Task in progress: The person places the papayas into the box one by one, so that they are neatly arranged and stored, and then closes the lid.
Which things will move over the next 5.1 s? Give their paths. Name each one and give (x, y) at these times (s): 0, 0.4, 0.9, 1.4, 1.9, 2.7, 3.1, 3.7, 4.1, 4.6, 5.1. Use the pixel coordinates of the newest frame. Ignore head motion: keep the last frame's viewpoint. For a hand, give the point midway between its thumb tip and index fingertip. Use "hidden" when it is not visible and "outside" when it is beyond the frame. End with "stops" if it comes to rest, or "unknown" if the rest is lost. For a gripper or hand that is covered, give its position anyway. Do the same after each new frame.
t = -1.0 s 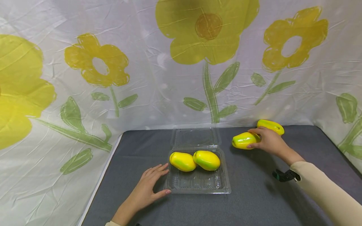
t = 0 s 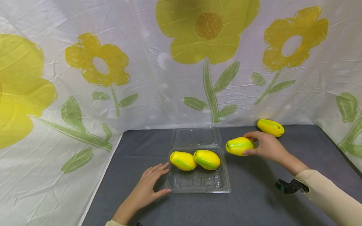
yellow-green papaya: (240, 146) (237, 150) (232, 155) (226, 160) (219, 165) (204, 172) (198, 175) (190, 176) (186, 176) (184, 177) (182, 178)
right hand: (240, 145) (237, 148) (232, 153) (226, 158) (218, 162) (204, 171) (197, 174) (190, 176) (186, 176) (183, 177) (182, 177)

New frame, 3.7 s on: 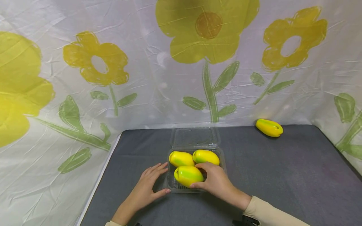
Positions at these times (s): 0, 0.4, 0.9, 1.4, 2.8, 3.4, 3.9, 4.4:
yellow-green papaya: (189, 176) (186, 176) (183, 177) stops
right hand: (189, 176) (186, 176) (183, 177) (181, 177) (184, 177) (195, 172) (212, 161) (230, 151)

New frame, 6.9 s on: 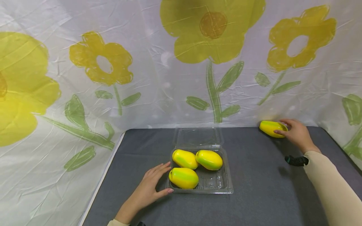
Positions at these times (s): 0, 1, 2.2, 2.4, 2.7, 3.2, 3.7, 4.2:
yellow-green papaya: (273, 129) (273, 130) (272, 131) (272, 132) (270, 133) (264, 136) (260, 137) (257, 140)
right hand: (272, 125) (271, 126) (272, 129) (271, 130) (270, 131) (265, 134) (261, 136) (258, 139)

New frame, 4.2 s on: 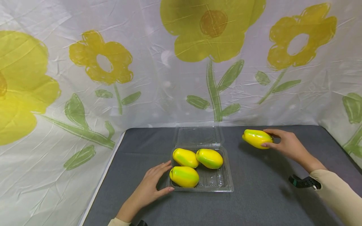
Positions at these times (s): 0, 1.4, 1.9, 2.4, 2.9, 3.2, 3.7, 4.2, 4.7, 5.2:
yellow-green papaya: (257, 139) (243, 149) (237, 153) (231, 156) (224, 160) (222, 162) (218, 166) (216, 169) (213, 171) (212, 173)
right hand: (258, 137) (245, 148) (238, 151) (232, 155) (225, 159) (223, 161) (219, 165) (217, 167) (214, 170) (213, 172)

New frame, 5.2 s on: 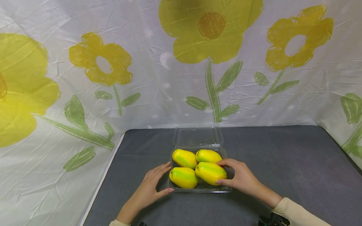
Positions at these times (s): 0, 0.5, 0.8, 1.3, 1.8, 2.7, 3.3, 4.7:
right hand: (212, 172) (211, 174) (211, 175) (212, 176) (212, 176) (220, 155) (220, 142) (219, 140)

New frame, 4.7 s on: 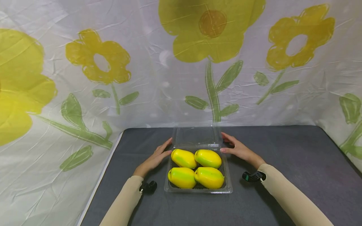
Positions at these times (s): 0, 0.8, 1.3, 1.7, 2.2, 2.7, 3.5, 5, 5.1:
left hand: (168, 144) (168, 140) (166, 138) (164, 139) (165, 141) (167, 138) (165, 136) (162, 163) (162, 165)
right hand: (218, 140) (220, 134) (221, 131) (224, 131) (223, 133) (219, 134) (223, 128) (232, 158) (231, 160)

